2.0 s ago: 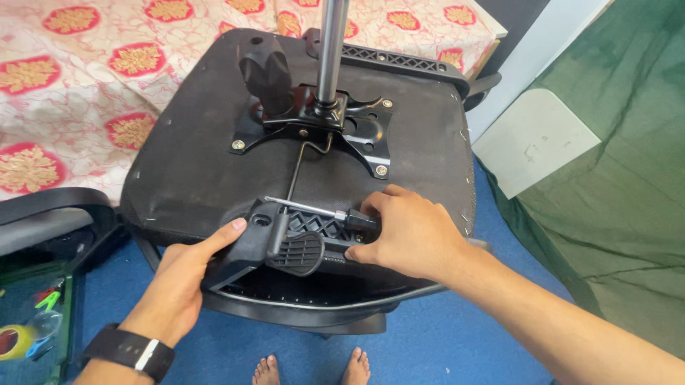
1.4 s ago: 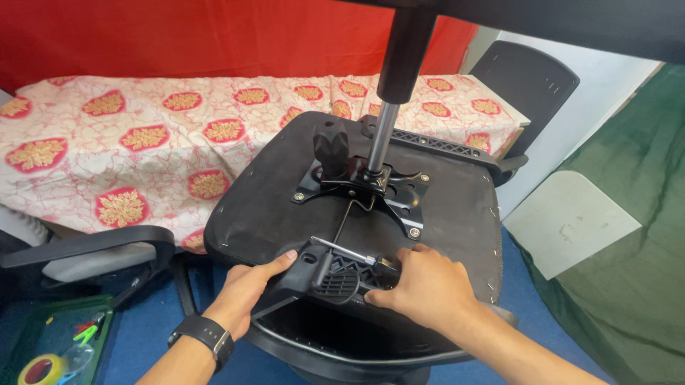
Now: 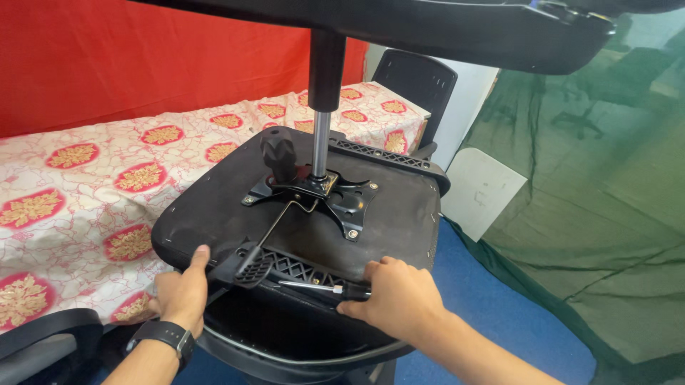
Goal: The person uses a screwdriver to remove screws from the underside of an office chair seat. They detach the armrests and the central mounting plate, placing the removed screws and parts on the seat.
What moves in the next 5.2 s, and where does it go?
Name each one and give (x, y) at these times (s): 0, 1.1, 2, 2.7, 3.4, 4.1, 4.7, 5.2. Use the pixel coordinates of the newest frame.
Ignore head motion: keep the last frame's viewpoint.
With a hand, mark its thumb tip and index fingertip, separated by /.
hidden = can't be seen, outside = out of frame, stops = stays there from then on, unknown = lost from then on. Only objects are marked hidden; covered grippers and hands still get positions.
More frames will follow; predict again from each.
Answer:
black office chair: (312, 198) (354, 205) (335, 215) stops
black-handled screwdriver: (340, 289) (363, 260) (344, 253) (343, 270) (340, 271) (327, 275) (315, 273) (332, 281)
left hand: (206, 250)/(175, 278) (322, 283)/(296, 308) (287, 296)/(298, 302) (293, 295)/(300, 301) (293, 295)/(299, 302) (294, 294)/(297, 302) (293, 294)/(301, 302) (298, 295)/(304, 303)
right hand: (343, 311)/(372, 286) (382, 280)/(372, 274) (357, 238)/(349, 211) (361, 254)/(340, 227) (359, 253)/(338, 229) (325, 275)/(311, 243) (294, 277)/(314, 237) (294, 227)/(320, 265)

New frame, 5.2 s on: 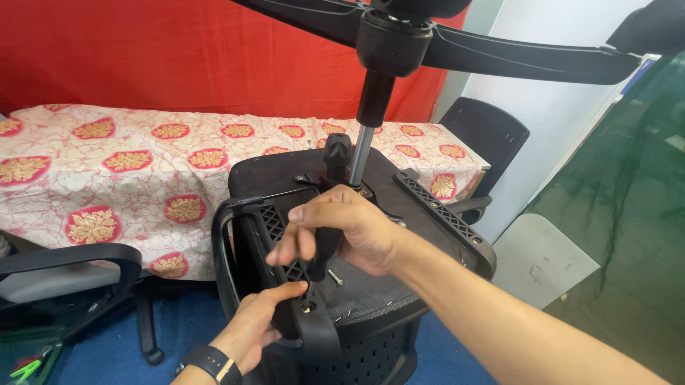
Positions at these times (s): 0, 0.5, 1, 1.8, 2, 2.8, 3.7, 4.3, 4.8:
black office chair: (347, 219) (347, 219) (347, 219) (347, 219) (347, 219) (347, 219) (347, 219) (362, 219) (366, 216)
black-handled screwdriver: (319, 264) (311, 264) (308, 256) (310, 260) (308, 261) (321, 259) (320, 251) (406, 233) (428, 240)
left hand: (301, 287)/(305, 298) (298, 289)/(303, 299) (299, 288)/(301, 302) (301, 289)/(289, 304) (300, 289)/(302, 305) (303, 288)/(303, 302) (295, 290)/(283, 311) (291, 279)/(292, 295) (271, 266)/(252, 279)
right hand: (300, 211)/(312, 248) (318, 180)/(314, 226) (288, 225)/(292, 216) (289, 228)/(311, 217) (292, 212)/(315, 212) (304, 251)/(334, 226) (291, 199)/(308, 232) (436, 166)/(438, 177) (471, 216)/(463, 219)

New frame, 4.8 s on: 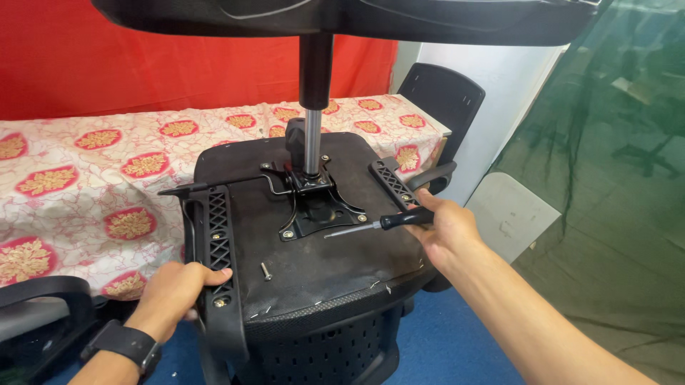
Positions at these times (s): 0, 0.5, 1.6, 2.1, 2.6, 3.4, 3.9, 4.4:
black office chair: (311, 209) (323, 203) (333, 206) (308, 206) (322, 205) (333, 203) stops
black-handled screwdriver: (387, 222) (430, 223) (499, 326) (461, 359) (433, 224) (433, 145) (417, 146) (410, 155)
long metal screw: (265, 272) hidden hidden (321, 233) hidden hidden hidden hidden
left hand: (224, 274)/(207, 289) (278, 274)/(278, 266) (333, 264)/(329, 265) (329, 259)/(326, 259) (351, 247)/(351, 243) (379, 213)/(374, 200) (377, 217)/(380, 196) (386, 215)/(388, 193)
right hand: (427, 192)/(421, 196) (450, 173)/(448, 180) (435, 272)/(454, 289) (375, 335)/(402, 343) (420, 201)/(402, 174) (432, 136)/(438, 111) (417, 140)/(420, 118) (405, 148)/(409, 124)

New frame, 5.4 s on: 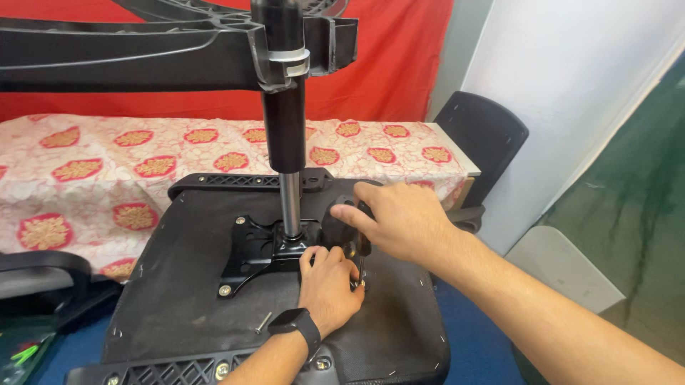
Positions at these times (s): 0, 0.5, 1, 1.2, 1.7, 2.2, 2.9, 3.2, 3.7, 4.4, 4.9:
left hand: (360, 287)/(353, 282) (360, 291)/(354, 285) (362, 296)/(357, 288) (362, 297)/(358, 285) (356, 302)/(352, 284) (348, 305)/(348, 287) (349, 304)/(350, 288) (350, 301)/(355, 282) (352, 301)/(355, 284) (366, 294)/(358, 284) (362, 289)/(357, 283)
right hand: (348, 212)/(374, 214) (356, 217)/(373, 212) (369, 203)/(383, 203) (360, 211)/(378, 208) (364, 216)/(377, 212) (361, 221)/(386, 218) (364, 210)/(369, 204) (356, 217)/(387, 219) (345, 216)/(367, 214) (346, 222)/(379, 227) (356, 218)/(385, 227)

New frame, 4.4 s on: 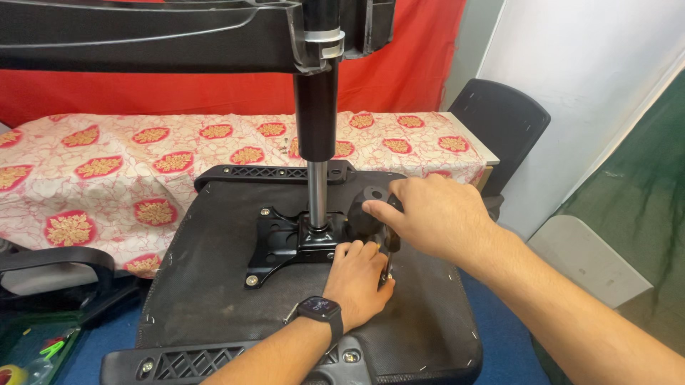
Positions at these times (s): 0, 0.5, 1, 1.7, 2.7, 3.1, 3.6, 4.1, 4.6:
black-handled screwdriver: (392, 242) (392, 241) (391, 241) (388, 240) (390, 242) (424, 231) (433, 233) (422, 234) (372, 219)
left hand: (392, 281)/(383, 271) (388, 277)/(381, 271) (382, 278)/(382, 276) (382, 278)/(385, 268) (380, 281)/(383, 272) (380, 279)/(389, 253) (384, 275)/(392, 258) (386, 277)/(398, 255) (331, 260)/(335, 252)
right hand: (374, 206)/(407, 212) (385, 203)/(412, 212) (380, 205)/(407, 208) (377, 198)/(407, 201) (366, 212)/(404, 210) (430, 200)/(450, 196) (439, 203)/(462, 200) (423, 217)/(425, 190) (386, 191)/(384, 173)

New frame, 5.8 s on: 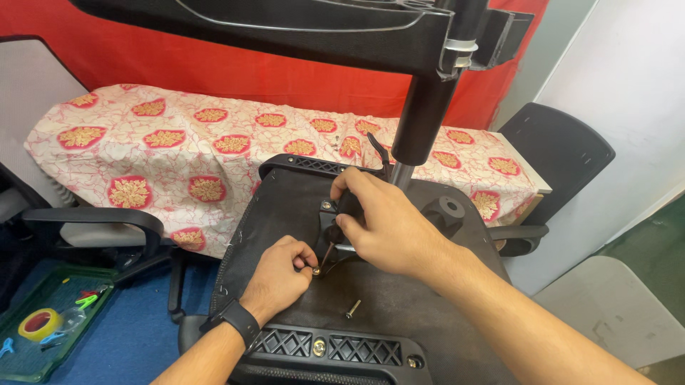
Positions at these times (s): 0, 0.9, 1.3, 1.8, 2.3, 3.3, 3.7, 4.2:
black-handled screwdriver: (335, 231) (338, 230) (339, 229) (336, 230) (339, 232) (312, 228) (320, 235) (449, 256)
left hand: (305, 271)/(312, 267) (307, 273)/(314, 268) (306, 274)/(314, 269) (310, 274)/(316, 270) (309, 276)/(317, 271) (300, 272)/(304, 269) (302, 268)/(307, 264) (316, 263)/(310, 248)
right hand: (343, 219)/(342, 193) (342, 217)/(341, 190) (347, 215)/(336, 187) (335, 217)/(353, 201) (328, 207)/(376, 199) (300, 192)/(333, 191) (319, 215)/(348, 211) (500, 249)/(498, 249)

